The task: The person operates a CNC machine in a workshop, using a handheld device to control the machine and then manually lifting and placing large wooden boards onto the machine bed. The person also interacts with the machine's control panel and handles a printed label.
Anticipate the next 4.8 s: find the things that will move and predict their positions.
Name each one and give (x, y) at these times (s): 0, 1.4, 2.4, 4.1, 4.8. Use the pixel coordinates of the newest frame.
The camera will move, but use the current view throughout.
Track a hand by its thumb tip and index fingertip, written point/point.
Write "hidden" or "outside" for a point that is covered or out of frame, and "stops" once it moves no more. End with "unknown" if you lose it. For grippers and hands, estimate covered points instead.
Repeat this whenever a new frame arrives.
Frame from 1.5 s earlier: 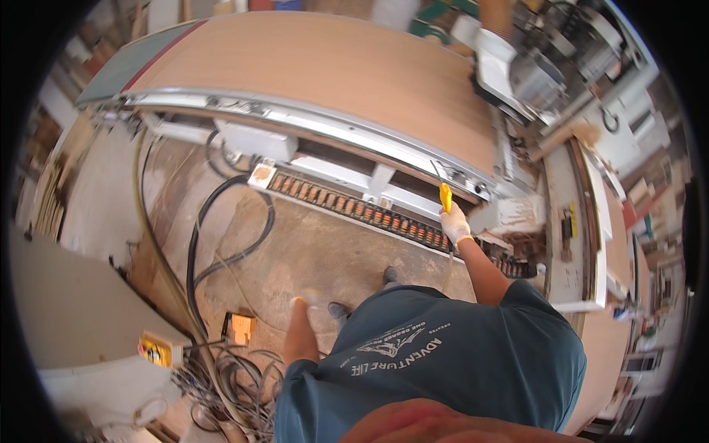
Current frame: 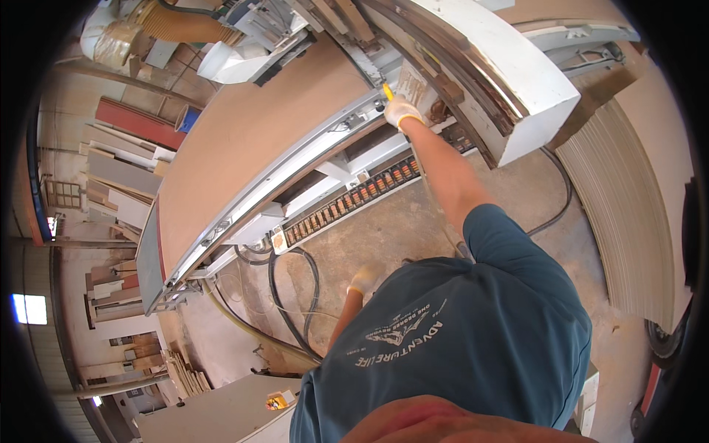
yellow air blow gun: (388, 93) (430, 230) (564, 167) (582, 135) (527, 104)
left hand: (384, 274)/(381, 267) (351, 197)/(365, 198) (383, 258)/(384, 260) (435, 242)/(438, 247) (413, 259)/(420, 253)
right hand: (390, 109)/(394, 105) (443, 247)/(441, 239) (556, 181)/(555, 177) (580, 150)/(580, 144) (532, 112)/(530, 109)

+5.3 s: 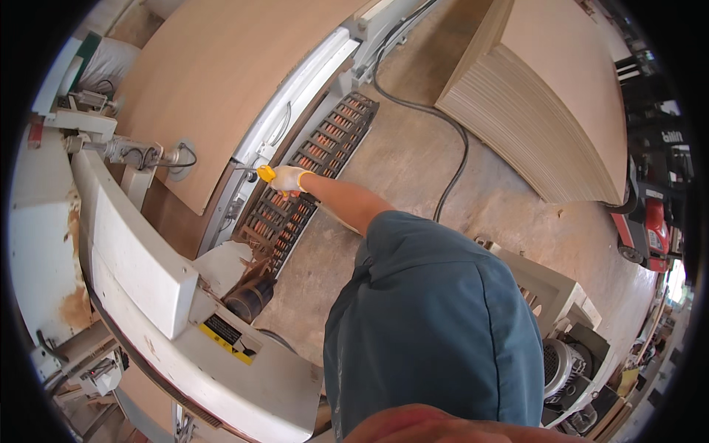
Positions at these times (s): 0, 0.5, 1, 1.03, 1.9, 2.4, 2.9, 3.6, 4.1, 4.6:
yellow air blow gun: (266, 174) (255, 167) (272, 159) (271, 163) (276, 176) (315, 134) (250, 197) (303, 148) (272, 185) (247, 237)
left hand: (309, 353)/(309, 348) (311, 278)/(309, 274) (288, 271)/(280, 268) (283, 279)/(274, 277) (257, 402)/(254, 403) (253, 397)/(249, 397) (256, 400)/(252, 400) (257, 397)/(253, 397) (253, 382)/(249, 384) (248, 383)/(245, 384)
right hand: (272, 187)/(276, 191) (261, 176)/(261, 179) (275, 171)/(275, 171) (276, 171)/(276, 171) (283, 183)/(283, 179) (312, 145)/(312, 145) (252, 206)/(253, 207) (293, 153)/(294, 162) (271, 191)/(273, 194) (252, 240)/(252, 240)

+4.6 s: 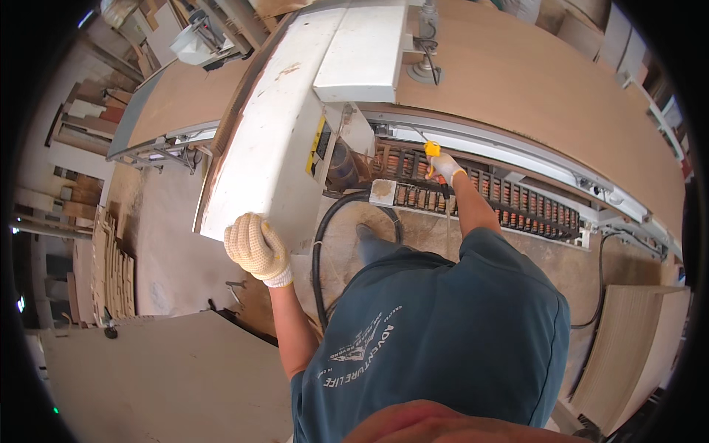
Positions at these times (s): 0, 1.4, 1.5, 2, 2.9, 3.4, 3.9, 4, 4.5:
yellow air blow gun: (432, 150) (412, 143) (429, 142) (487, 163) (424, 129) (413, 131) (416, 132) (406, 130) (392, 124)
left hand: (262, 222)/(258, 217) (240, 240)/(231, 233) (238, 240)/(229, 235) (233, 242)/(224, 234) (266, 227)/(257, 222) (248, 228)/(243, 222) (245, 223)/(238, 218) (246, 224)/(239, 218) (245, 230)/(236, 222)
right hand: (432, 157)/(430, 158) (416, 148)/(413, 149) (423, 150)/(421, 154) (475, 160)/(472, 160) (412, 130)/(408, 131) (408, 133)/(407, 136) (404, 133)/(402, 133) (397, 133)/(395, 132) (380, 128)/(378, 127)

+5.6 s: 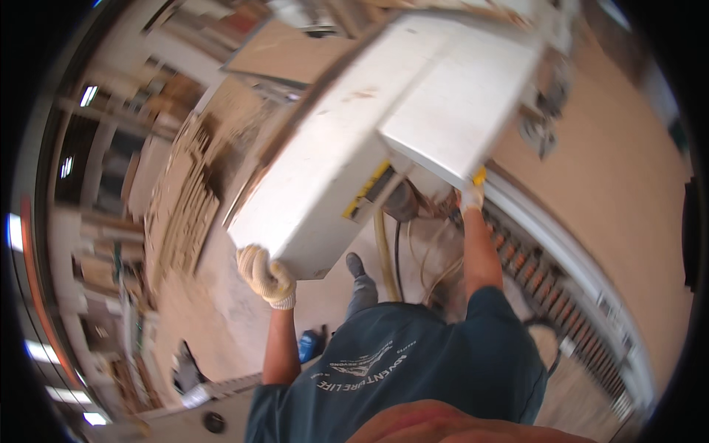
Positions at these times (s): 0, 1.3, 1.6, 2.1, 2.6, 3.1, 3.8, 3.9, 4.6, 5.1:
yellow air blow gun: (479, 177) (346, 214) (340, 142) (317, 108) (292, 89) (290, 70) (289, 96) (284, 104) (242, 114) (239, 106)
left hand: (272, 260)/(264, 250) (268, 232)/(274, 233) (242, 217)/(243, 220) (256, 214)/(257, 219) (251, 120)/(253, 122) (266, 80)/(266, 79) (267, 80)/(270, 77) (266, 81)/(269, 79) (241, 88)/(247, 89) (236, 127)/(234, 129)
right hand: (466, 177)/(465, 177) (343, 220)/(341, 223) (333, 148)/(333, 145) (313, 115)/(312, 115) (289, 95)/(289, 95) (288, 74)/(289, 75) (286, 99)/(288, 100) (282, 106)/(283, 106) (238, 117)/(243, 116) (236, 109)/(240, 108)

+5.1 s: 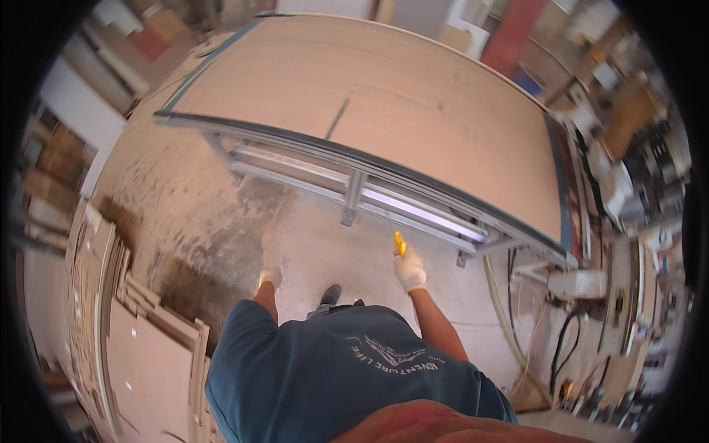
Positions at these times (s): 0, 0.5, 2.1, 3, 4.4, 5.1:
yellow air blow gun: (399, 244) (522, 368) outside hidden hidden hidden
left hand: (282, 264)/(282, 268) (392, 271)/(386, 271) (561, 366)/(560, 364) (592, 261)/(589, 265) (595, 290)/(593, 286) (631, 291)/(626, 292)
right hand: (399, 253)/(405, 250) (514, 373)/(515, 375) outside (596, 433)/(593, 437) (590, 378)/(588, 378) (615, 371)/(613, 371)

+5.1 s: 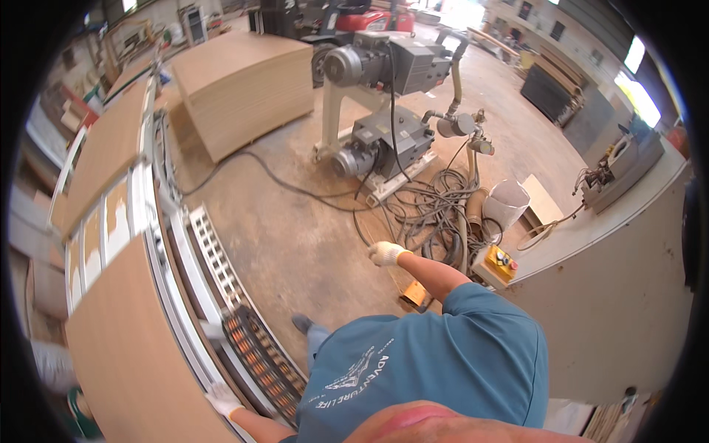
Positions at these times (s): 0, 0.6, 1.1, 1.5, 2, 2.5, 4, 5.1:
large uncut wooden board: (133, 349) (139, 383) (108, 310) (100, 310) (93, 307) (88, 282) hidden hidden
left hand: (210, 401)/(216, 392) (174, 346)/(182, 335) (184, 355)/(188, 344) (157, 262)/(164, 253) (158, 259)/(162, 250) (157, 267)/(162, 258) (132, 141)/(127, 146) (132, 109)/(129, 112)
right hand: (380, 265)/(381, 268) (347, 203)/(351, 204) (152, 233)/(157, 235) (152, 252)/(159, 247) (154, 251)/(160, 249) (151, 255)/(158, 254) (222, 80)/(227, 77) (194, 63)/(197, 62)

